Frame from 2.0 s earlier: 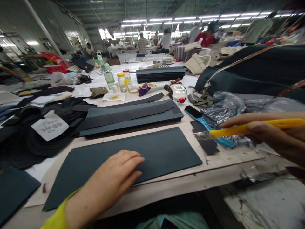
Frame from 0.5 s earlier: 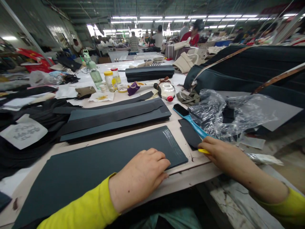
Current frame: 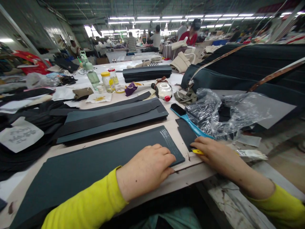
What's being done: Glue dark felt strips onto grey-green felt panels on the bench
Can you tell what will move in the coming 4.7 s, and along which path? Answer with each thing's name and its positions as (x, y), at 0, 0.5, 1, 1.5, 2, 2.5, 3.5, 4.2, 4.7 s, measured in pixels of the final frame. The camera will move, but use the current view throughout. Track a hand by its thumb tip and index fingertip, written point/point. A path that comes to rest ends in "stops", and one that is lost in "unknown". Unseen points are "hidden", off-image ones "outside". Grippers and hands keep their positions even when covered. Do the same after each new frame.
yellow-handled glue brush: (226, 153) (232, 160) (241, 167) (210, 158) (204, 158) (204, 157) (87, 138) (21, 169) (79, 154)
short dark felt strip: (188, 135) (192, 145) (191, 138) (171, 145) (169, 142) (169, 142) (157, 150) stops
left hand: (174, 171)/(175, 166) (176, 170)/(177, 164) (189, 141)/(190, 158) (167, 134)/(163, 137) (163, 133)/(159, 135) (162, 133)/(161, 131) outside/(50, 209) (32, 228)/(46, 213) (34, 224)/(47, 210)
right hand: (199, 150)/(192, 147) (200, 161)/(196, 158) (221, 162)/(204, 150) (190, 161)/(173, 152) (184, 158)/(173, 152) (181, 155)/(174, 153) (64, 133)/(93, 136) (9, 164)/(27, 161) (73, 148)/(85, 148)

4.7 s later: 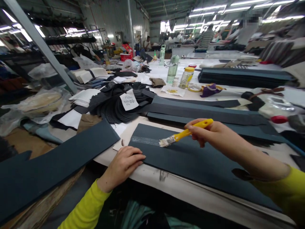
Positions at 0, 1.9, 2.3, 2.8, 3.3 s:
yellow-handled glue brush: (185, 133) hidden (291, 116) (260, 115) (284, 115)
long dark felt strip: (210, 116) (210, 116) (207, 112) (198, 113) (196, 113)
left hand: (140, 161)/(145, 158) (158, 116)/(159, 111) (166, 121)/(167, 118) (169, 117)/(167, 115) (169, 114)/(170, 112)

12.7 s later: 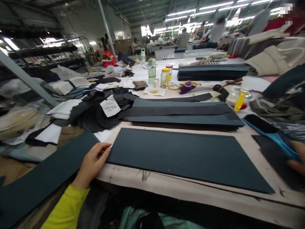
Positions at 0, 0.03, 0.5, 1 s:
left hand: (111, 149)/(111, 147) (110, 150)/(111, 146) (99, 134)/(105, 126) (136, 119)/(139, 124)

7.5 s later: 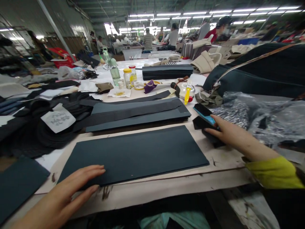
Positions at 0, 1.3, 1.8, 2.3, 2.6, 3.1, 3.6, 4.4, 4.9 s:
yellow-handled glue brush: (187, 95) (210, 77) (282, 84) (269, 135) (227, 135) (272, 168) outside (303, 170) (252, 162)
short dark felt strip: hidden (195, 144) (208, 147) (242, 190) (244, 189) (249, 189) (256, 188) (239, 167) (199, 145)
left hand: (95, 190)/(104, 172) (131, 176)/(136, 169) (203, 157)/(206, 152) (232, 203)/(229, 200) (212, 198)/(210, 195) (208, 196)/(207, 194) (226, 192)/(229, 197) (205, 131)/(203, 136) (188, 137)/(188, 130)
right hand: (210, 126)/(211, 114) (212, 82)/(212, 79) (296, 88)/outside (262, 135)/(255, 130) (222, 138)/(220, 133) (256, 166)/(253, 161) (261, 196)/(234, 175) (278, 200)/(238, 183) (225, 164)/(207, 159)

